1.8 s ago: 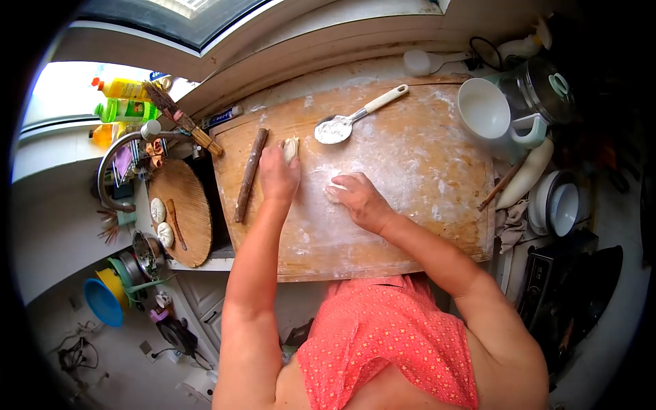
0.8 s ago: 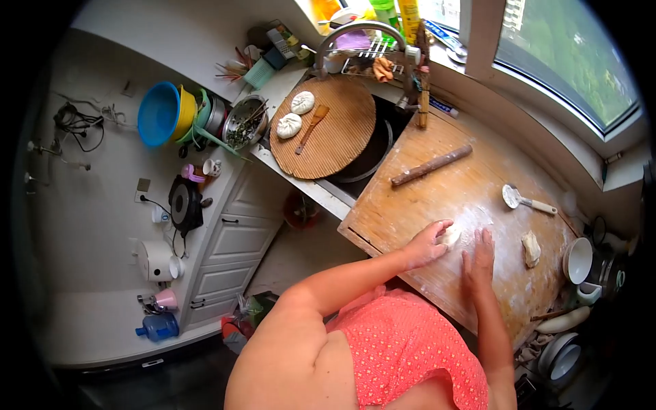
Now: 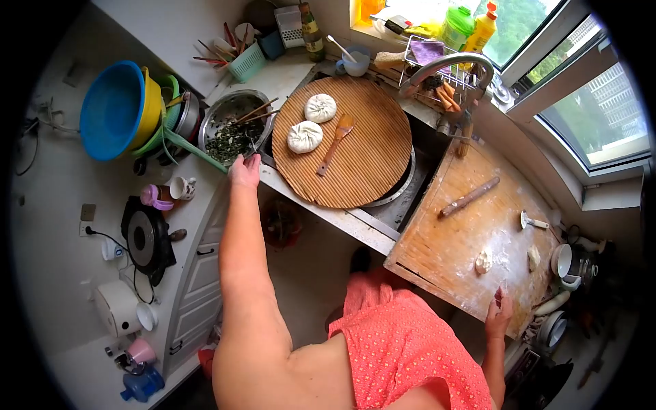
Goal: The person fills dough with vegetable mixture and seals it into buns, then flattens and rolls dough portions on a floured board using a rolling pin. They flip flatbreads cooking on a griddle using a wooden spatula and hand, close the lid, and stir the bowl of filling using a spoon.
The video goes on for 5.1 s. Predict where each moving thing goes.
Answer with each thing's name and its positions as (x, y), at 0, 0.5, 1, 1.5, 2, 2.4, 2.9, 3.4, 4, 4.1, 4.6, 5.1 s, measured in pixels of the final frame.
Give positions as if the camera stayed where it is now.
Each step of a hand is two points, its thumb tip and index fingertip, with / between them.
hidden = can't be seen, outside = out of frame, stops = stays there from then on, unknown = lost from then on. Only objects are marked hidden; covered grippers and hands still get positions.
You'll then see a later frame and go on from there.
steel bowl of vegetable filling: (237, 127) (238, 124) (392, 206) (445, 237) (470, 257) (482, 216) (491, 210) (504, 219) (488, 209) (486, 208) (486, 208) (481, 212)
pair of wooden chopsticks: (256, 113) (256, 113) (256, 113) (453, 240) (472, 252) (496, 221) (506, 208) (508, 216) (532, 229) (536, 231) (539, 232) (507, 236)
left hand: (236, 154)/(244, 153) (245, 156)/(245, 156) (352, 244)/(353, 236) (392, 261)/(393, 257) (415, 273)/(415, 268) (434, 226)/(436, 221) (439, 230)/(440, 227) (451, 262)/(451, 257) (431, 196)/(429, 196) (434, 195)/(432, 194) (437, 206)/(438, 204) (425, 220)/(429, 217)
right hand: (492, 302)/(498, 288) (481, 288)/(486, 274) (426, 266)/(446, 231) (472, 265)/(473, 254) (493, 272)/(493, 264) (515, 243)/(517, 236) (529, 223)/(528, 216) (526, 223)/(525, 219) (532, 232)/(532, 229) (533, 235)/(533, 231) (534, 240)/(535, 234) (518, 246)/(517, 243)

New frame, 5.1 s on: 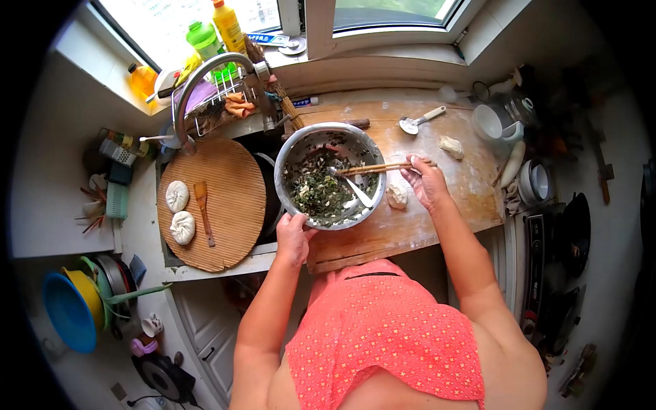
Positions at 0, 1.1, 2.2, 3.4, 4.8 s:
steel bowl of vegetable filling: (330, 175) (330, 177) (308, 175) (305, 178) (300, 184)
pair of wooden chopsticks: (381, 168) (371, 145) stops
metal spoon: (352, 187) (348, 182) (312, 133) (342, 177) (349, 190)
right hand: (414, 158)/(411, 157) (352, 191)/(358, 185) (350, 129)/(357, 129) (374, 163)/(372, 166) (387, 202)/(380, 196)

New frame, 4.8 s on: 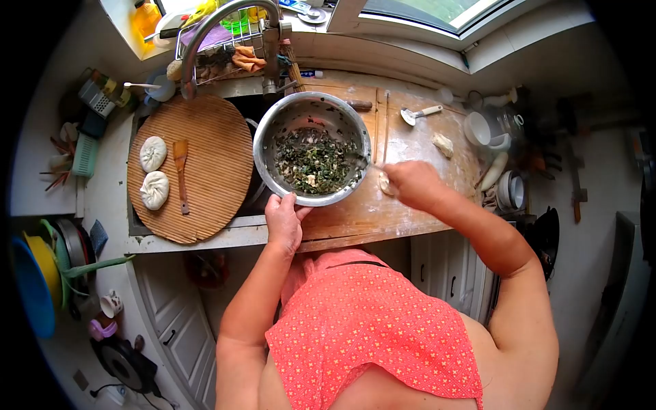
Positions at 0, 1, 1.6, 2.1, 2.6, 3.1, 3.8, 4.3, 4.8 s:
steel bowl of vegetable filling: (312, 149) (318, 156) stops
metal spoon: (365, 162) (351, 172) (340, 153) (342, 144) (361, 146) (360, 151) (334, 184) stops
left hand: (290, 192)/(293, 189) (296, 205)/(295, 200) stops
right hand: (392, 183)/(383, 176) (368, 187)/(360, 176) (361, 162)/(346, 149) (367, 164)/(351, 154) (376, 172)/(366, 161) (380, 181)/(371, 168) (362, 202)/(347, 193) (362, 192)/(346, 186) (369, 184)/(355, 178)

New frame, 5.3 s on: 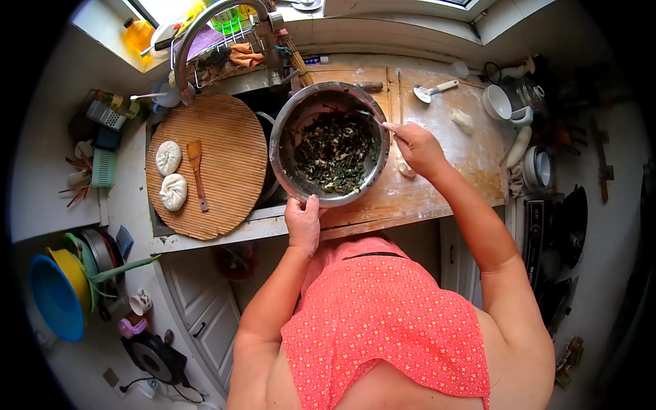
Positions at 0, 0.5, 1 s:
steel bowl of vegetable filling: (329, 145) (328, 144) (329, 128)
metal spoon: (371, 117) (362, 121) (348, 131)
left hand: (313, 196)/(313, 193) (312, 195)/(313, 192) (306, 172)/(305, 169)
right hand: (393, 146)/(381, 134) (379, 149)/(370, 135) (364, 153)/(359, 138)

